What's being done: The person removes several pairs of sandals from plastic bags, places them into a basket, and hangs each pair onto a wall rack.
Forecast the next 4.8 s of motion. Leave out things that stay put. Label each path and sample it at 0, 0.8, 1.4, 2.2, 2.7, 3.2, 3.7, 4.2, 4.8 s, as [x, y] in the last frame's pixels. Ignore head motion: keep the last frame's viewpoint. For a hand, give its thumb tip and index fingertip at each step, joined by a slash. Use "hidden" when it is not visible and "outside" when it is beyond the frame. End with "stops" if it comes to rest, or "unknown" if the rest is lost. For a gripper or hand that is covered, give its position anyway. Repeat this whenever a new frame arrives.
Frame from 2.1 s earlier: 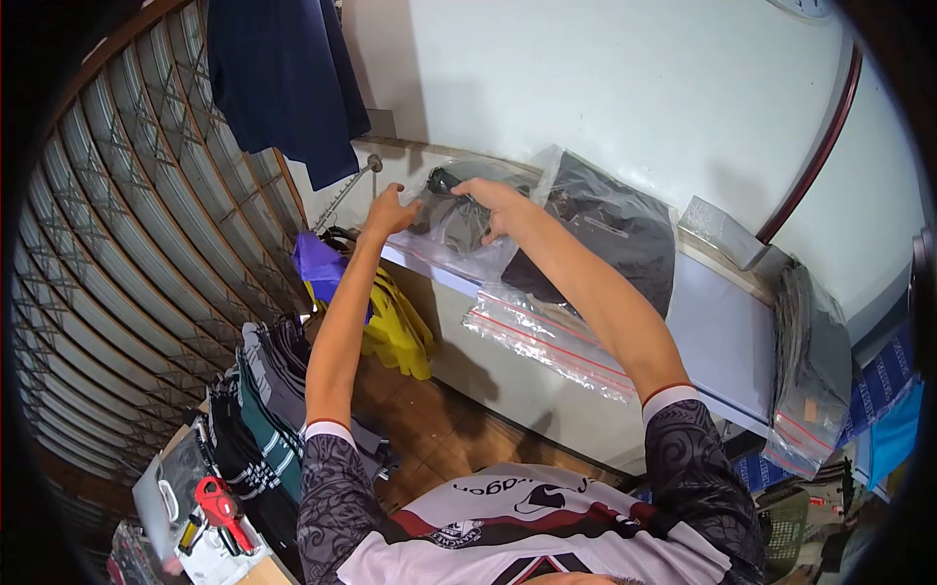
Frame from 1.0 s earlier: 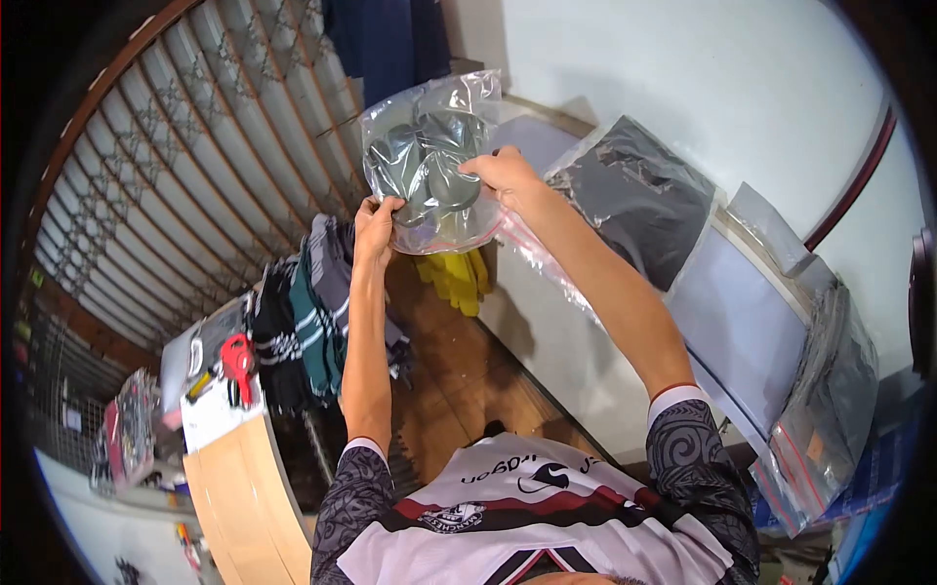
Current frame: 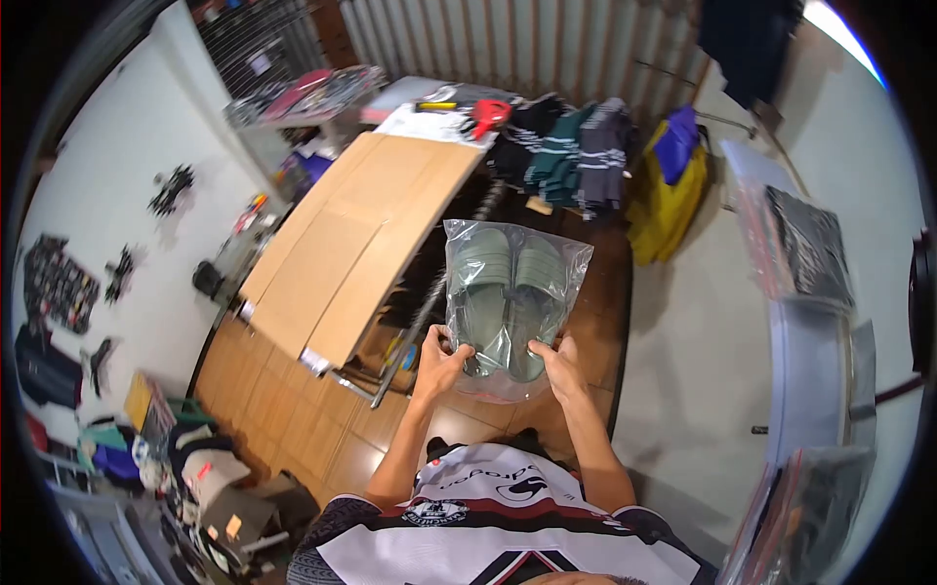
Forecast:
pair of green slide sandals: [507, 300] [316, 343] [321, 282] [330, 247] stops
clear plastic zip bag: [509, 307] [302, 359] [304, 290] [301, 255] [295, 262] [287, 263] [286, 269] stops
left hand: [470, 349]/[455, 337] [275, 377]/[274, 371] [275, 302]/[278, 294] [279, 258]/[287, 254] [259, 281]/[264, 273] [254, 289]/[257, 273] [278, 331]/[285, 318] stops
right hand: [529, 343]/[544, 328] [314, 361]/[333, 357] [313, 308]/[322, 303] [310, 280]/[327, 286] [305, 330]/[308, 335] [297, 336]/[301, 335] stops

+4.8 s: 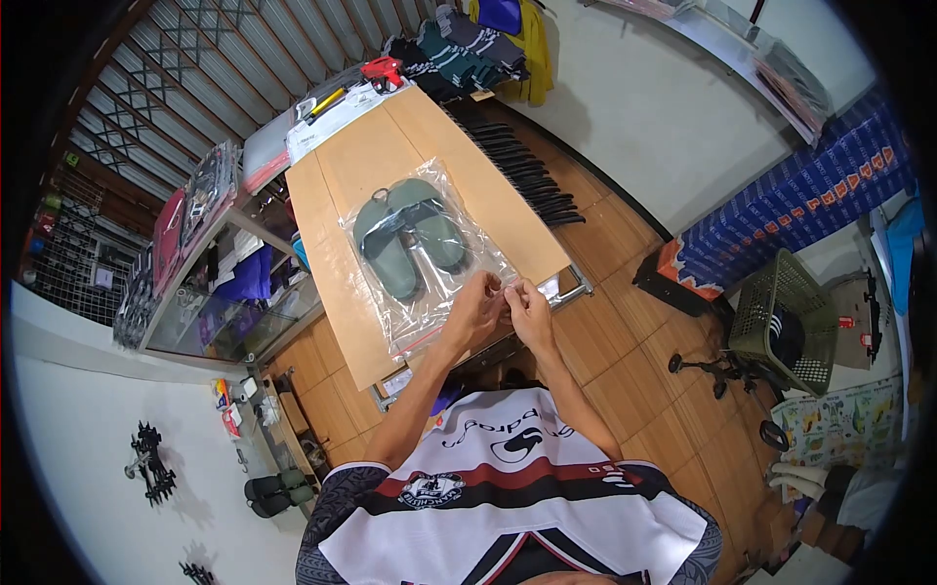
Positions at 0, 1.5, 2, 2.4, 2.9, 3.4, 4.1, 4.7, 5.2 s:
clear plastic zip bag: [423, 257] [423, 257] [421, 256] [421, 254] [420, 254] [421, 255] [412, 255] [409, 249] [398, 257]
left hand: [502, 295]/[495, 284] [495, 276]/[492, 271] [482, 302]/[476, 290] [455, 284]/[443, 270] [436, 314]/[427, 301] [429, 321]/[416, 307] [356, 287]/[338, 279] [410, 329]/[402, 326] [412, 326]/[403, 321]
right hand: [509, 289]/[506, 293] [514, 288]/[516, 292] [493, 299]/[498, 302] [493, 298]/[497, 306] [470, 314]/[474, 323] [467, 314]/[470, 326] [465, 327]/[466, 335] [438, 312]/[441, 300] [385, 258]/[385, 226]

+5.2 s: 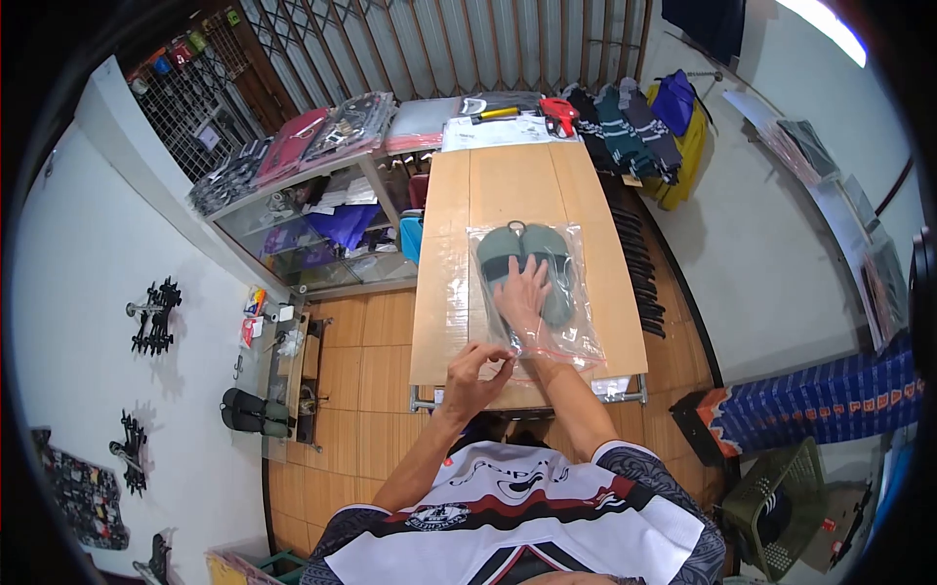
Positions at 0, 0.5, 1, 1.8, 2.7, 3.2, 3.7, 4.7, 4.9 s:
pair of green slide sandals: [524, 273] [519, 278] [524, 307] [530, 342] [546, 339] stops
clear plastic zip bag: [531, 298] [524, 305] [530, 332] [475, 184] [253, 293] [279, 306] [312, 230] [391, 127] [412, 113]
left hand: [510, 361]/[507, 354] [496, 283]/[489, 269] [521, 231]/[506, 237] [451, 81]/[439, 87] [184, 289]/[180, 288] [206, 289]/[202, 281] [242, 197]/[246, 200] [348, 84]/[353, 87] [373, 70]/[378, 74]
right hand: [502, 286]/[516, 259] [503, 300]/[516, 272] [507, 334]/[519, 308] [512, 367]/[526, 346] [251, 316]/[279, 281] [269, 236]/[272, 242] [333, 172]/[338, 177] [408, 77]/[411, 82] [430, 57]/[435, 60]

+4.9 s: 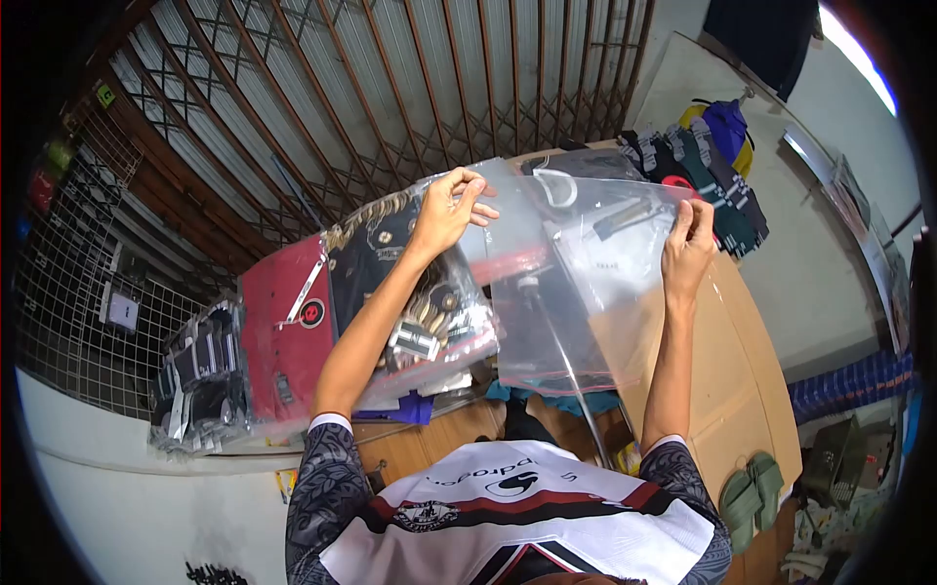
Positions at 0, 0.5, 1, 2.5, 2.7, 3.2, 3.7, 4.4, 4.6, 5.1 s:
clear plastic zip bag: [571, 271] [512, 206] [481, 220] [483, 211] [487, 220] stops
left hand: [481, 181]/[485, 187] [449, 137]/[452, 143] [426, 168]/[426, 172] [510, 289]/[499, 254] [523, 281]/[513, 250] [456, 442]/[461, 415] [481, 518]/[475, 493] outside outside [720, 582]/[725, 565]
right hand: [685, 202]/[687, 207] [563, 117]/[577, 106] [491, 248]/[495, 228] [525, 264]/[535, 239] [527, 290]/[537, 265] [529, 428]/[531, 420] [569, 516]/[568, 517] outside outside [741, 573]/[743, 567]

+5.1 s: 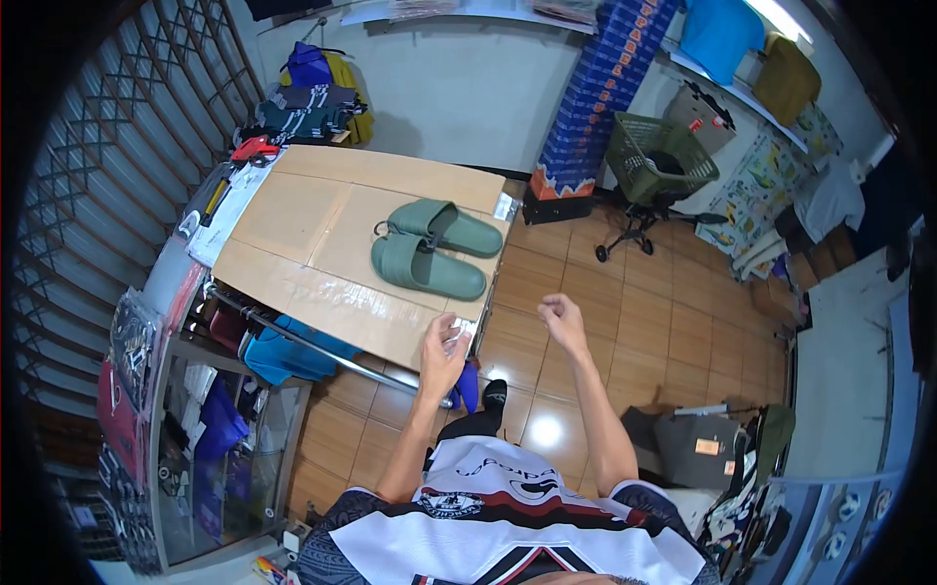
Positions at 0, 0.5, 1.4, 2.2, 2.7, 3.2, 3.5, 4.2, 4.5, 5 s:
pair of green slide sandals: [436, 249] [432, 252] [630, 198] [677, 168] [676, 153] [659, 162] [654, 169] stops
left hand: [467, 335]/[450, 315] [460, 290]/[425, 290] [648, 215]/[621, 196] [671, 169]/[660, 160] [677, 152]/[667, 148] [664, 167]/[655, 161] [660, 174]/[650, 169] [672, 161]/[668, 163] [692, 181]/[691, 183] [675, 208]/[671, 207]
right hand: [541, 307]/[544, 301] [490, 239]/[490, 230] [666, 221]/[668, 218] [699, 181]/[699, 181] [698, 161]/[699, 163] [682, 168]/[682, 169] [679, 175]/[678, 173] [693, 163]/[692, 166] [710, 189]/[712, 192] [708, 227]/[709, 218]

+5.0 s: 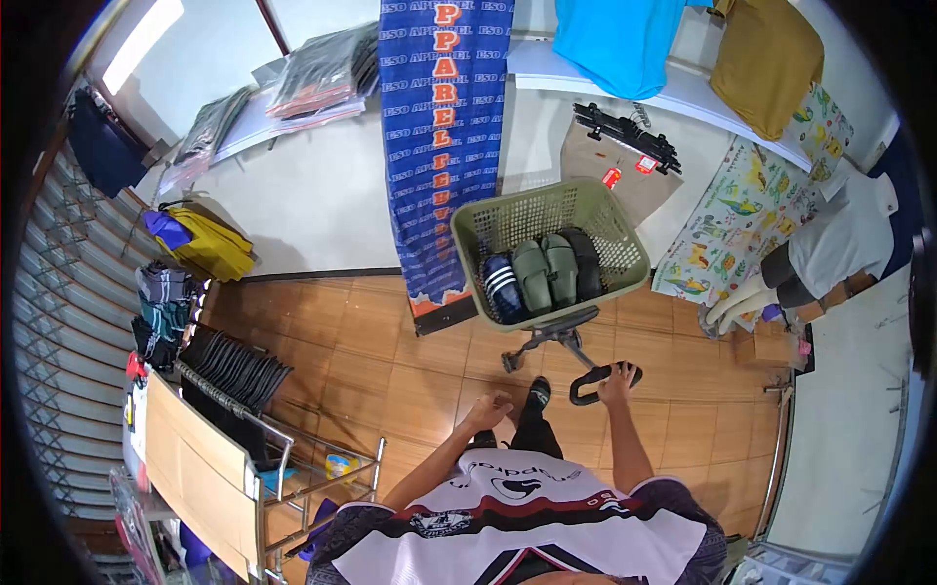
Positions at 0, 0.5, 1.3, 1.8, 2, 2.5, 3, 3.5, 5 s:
green basket on a wheeled cart: [549, 253] [571, 275] [605, 356] [605, 373] [617, 371] [662, 382] [709, 394] [755, 413] [799, 502]
left hand: [511, 405]/[508, 396] [521, 452]/[522, 445] [514, 497]/[506, 477] [482, 489]/[473, 470] [483, 466]/[474, 449] [525, 395]/[524, 380] [605, 364]/[606, 360] [694, 375]/[696, 374] [808, 431]/[811, 426]
right hand: [605, 383]/[611, 363] [595, 416]/[607, 400] [558, 519]/[570, 505] [517, 526]/[528, 518] [510, 512]/[529, 504] [526, 452]/[541, 447] [596, 422]/[603, 421] [680, 423]/[682, 426] [790, 455]/[790, 456]

